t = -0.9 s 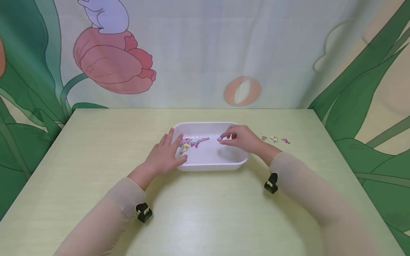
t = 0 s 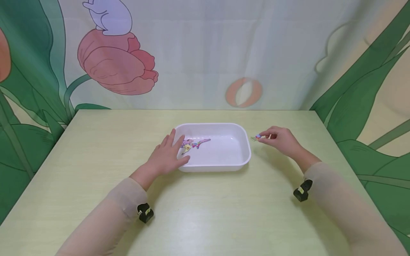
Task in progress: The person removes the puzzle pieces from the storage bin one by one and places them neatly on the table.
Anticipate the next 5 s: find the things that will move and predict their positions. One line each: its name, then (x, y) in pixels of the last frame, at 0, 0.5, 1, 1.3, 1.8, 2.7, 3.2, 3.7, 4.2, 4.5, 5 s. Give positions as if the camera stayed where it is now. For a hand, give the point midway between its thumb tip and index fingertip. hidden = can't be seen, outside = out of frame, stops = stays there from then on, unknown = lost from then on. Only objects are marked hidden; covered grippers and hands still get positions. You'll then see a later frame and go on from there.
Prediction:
small blue and purple puzzle piece: (258, 137) (278, 136) (293, 138) (297, 140) stops
right hand: (254, 138) (273, 137) (286, 138) (290, 140) (290, 140) (256, 126) (220, 131) (200, 139) (199, 146) (201, 143) (203, 144)

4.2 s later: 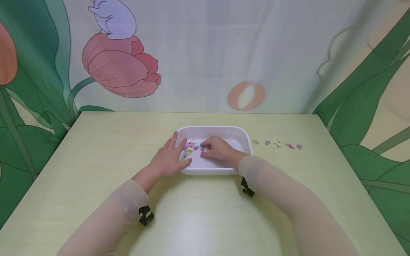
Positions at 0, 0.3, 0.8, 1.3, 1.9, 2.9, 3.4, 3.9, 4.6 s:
long curved purple puzzle piece: (203, 149) (205, 147) (206, 146) (203, 143) (225, 138) (254, 140) (259, 148) (257, 151) (256, 151)
right hand: (201, 149) (203, 146) (205, 146) (204, 143) (224, 138) (251, 139) (256, 146) (253, 149) (247, 133)

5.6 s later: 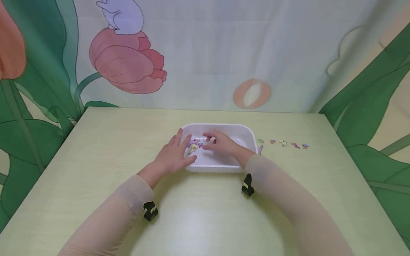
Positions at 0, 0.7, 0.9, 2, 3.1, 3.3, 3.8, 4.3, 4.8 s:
small pink and blue puzzle piece: (201, 144) (203, 151) (203, 151) (205, 143) (248, 141) (255, 141) (270, 144) (273, 150) (272, 150)
right hand: (203, 140) (203, 151) (202, 152) (205, 144) (245, 141) (251, 141) (263, 143) (267, 148) (266, 147)

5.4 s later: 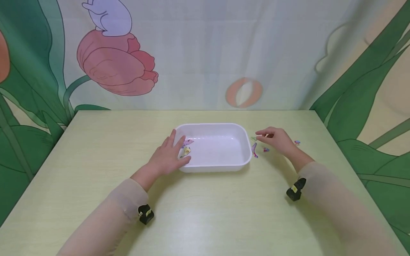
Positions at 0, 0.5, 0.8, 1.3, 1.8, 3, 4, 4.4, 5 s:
yellow puzzle piece with thin stem: (186, 150) (186, 150) (186, 150) (186, 150) (187, 152) (195, 148) (226, 144) (239, 143) (266, 145)
right hand: (252, 135) (223, 132) (204, 135) (192, 147) (189, 151) (195, 147) (224, 143) (237, 143) (261, 144)

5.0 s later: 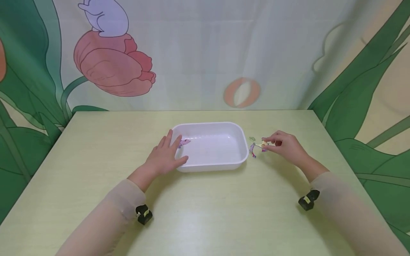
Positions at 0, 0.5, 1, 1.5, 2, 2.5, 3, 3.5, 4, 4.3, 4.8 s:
yellow puzzle piece with thin stem: (265, 144) (276, 149) (279, 154) stops
pink and lilac triangular puzzle piece: (185, 142) (185, 142) (185, 142) (185, 142) (185, 142) (185, 142) (184, 142) (186, 150) (192, 147) (205, 146) (221, 143)
right hand: (259, 144) (270, 148) (274, 150) (261, 135) (218, 132) (193, 135) (188, 144) (190, 148) (195, 147) (207, 146) (222, 143)

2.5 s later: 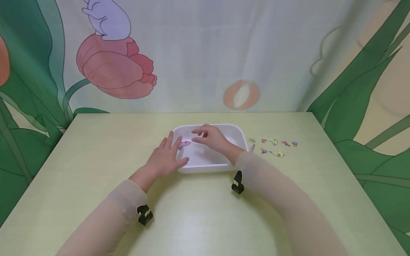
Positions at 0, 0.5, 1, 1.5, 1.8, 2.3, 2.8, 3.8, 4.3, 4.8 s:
pink and lilac triangular puzzle piece: (186, 144) (185, 143) (187, 151) (193, 148) (205, 147) (221, 144) (231, 141) (261, 144) (284, 145) (288, 150)
right hand: (194, 136) (189, 145) (190, 150) (196, 148) (208, 147) (223, 144) (232, 142) (260, 146) (280, 148) (285, 150)

